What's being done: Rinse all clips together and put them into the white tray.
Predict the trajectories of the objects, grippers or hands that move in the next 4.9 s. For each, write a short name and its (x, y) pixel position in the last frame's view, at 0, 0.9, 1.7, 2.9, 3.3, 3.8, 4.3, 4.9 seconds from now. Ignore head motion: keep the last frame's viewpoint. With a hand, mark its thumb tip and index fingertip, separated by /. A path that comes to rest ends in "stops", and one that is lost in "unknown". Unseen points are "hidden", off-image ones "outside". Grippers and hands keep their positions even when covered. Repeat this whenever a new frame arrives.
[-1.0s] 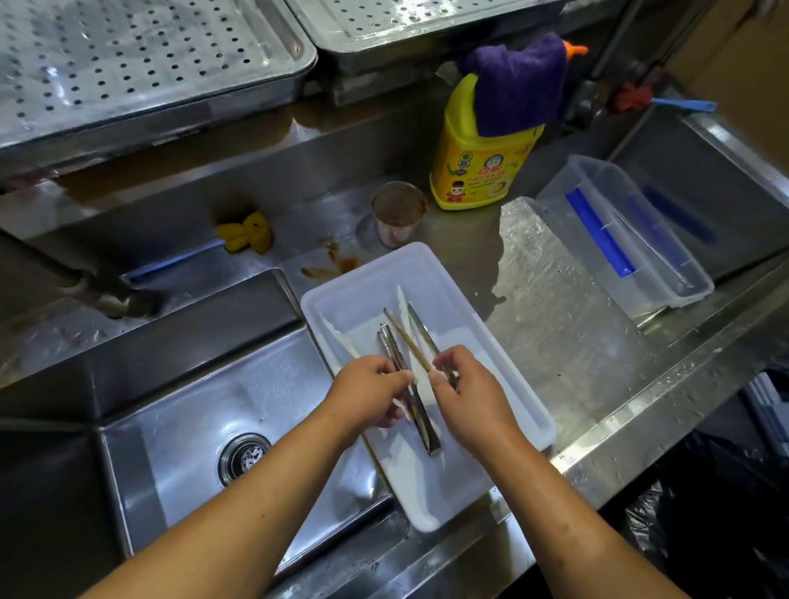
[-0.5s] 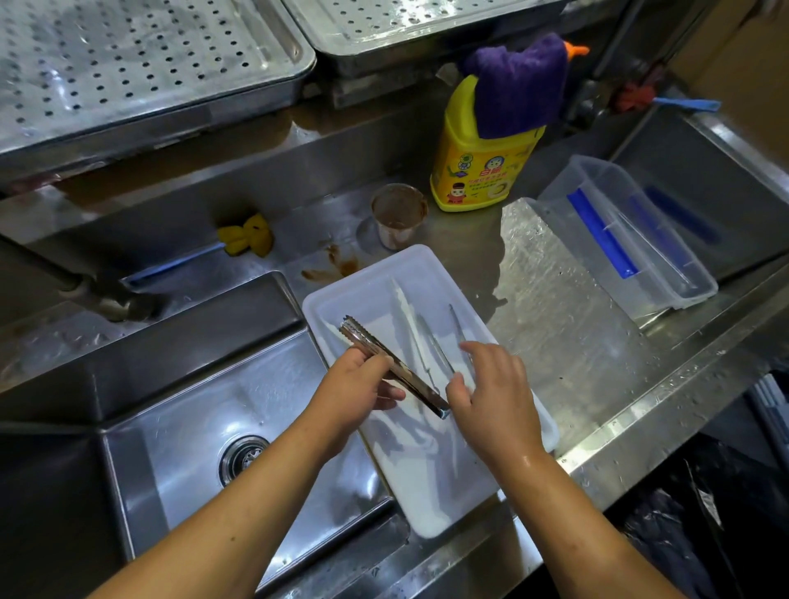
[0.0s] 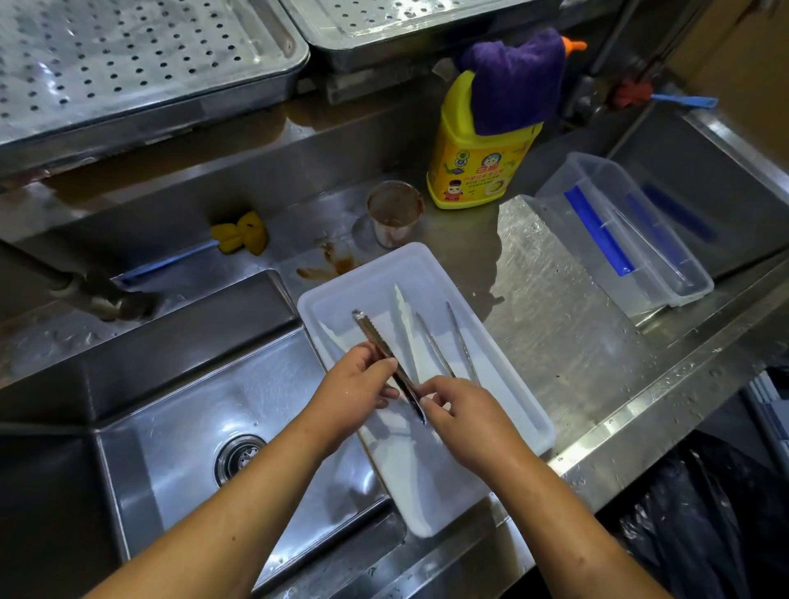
metal tongs: (390, 364) (418, 378) (357, 330) (358, 344) stops
metal tongs: (450, 351) (450, 351) (450, 351) (422, 294) (433, 306) stops
white plastic tongs: (397, 346) (396, 374) (401, 419) (413, 413) (409, 403) (419, 407) (410, 423) (406, 430)
left hand: (389, 356)/(395, 360) (382, 375)/(380, 368) (395, 417)/(395, 414) (395, 424)/(387, 395) (358, 359)/(349, 357) (358, 368)/(355, 365) (363, 362)/(348, 334) (357, 363)/(348, 334)
right hand: (420, 397)/(415, 394) (431, 416)/(441, 369) (380, 357)/(382, 336) (434, 319)/(449, 303) (413, 437)/(444, 380) (426, 439)/(453, 391) (409, 456)/(443, 398) (407, 485)/(450, 408)

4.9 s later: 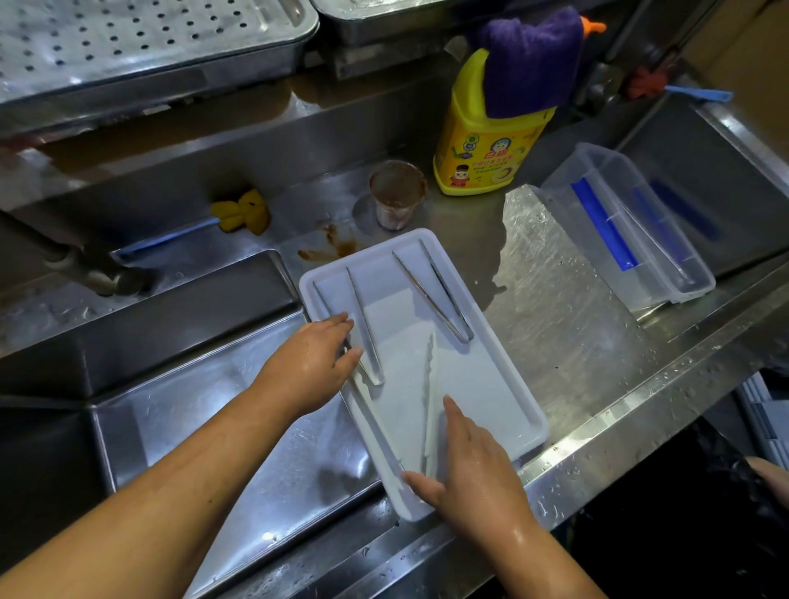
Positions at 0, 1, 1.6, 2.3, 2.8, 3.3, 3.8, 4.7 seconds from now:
metal tongs: (438, 294) (444, 281) (450, 285) (442, 271) (441, 270) (433, 277) stops
white plastic tongs: (404, 414) (415, 404) (408, 398) stops
left hand: (357, 345)/(348, 316) (361, 341)/(357, 336) (340, 334)/(352, 325) (344, 332)/(355, 327) (344, 334)/(351, 326) (340, 336)/(348, 315) (342, 342)/(347, 324) (334, 365)/(339, 341)
right hand: (404, 468)/(448, 394) (465, 309)/(475, 298) (404, 445)/(443, 369) (448, 317)/(461, 290) (462, 306)/(469, 295) (426, 313)/(427, 302) (395, 403)/(438, 340) (415, 424)/(444, 365)

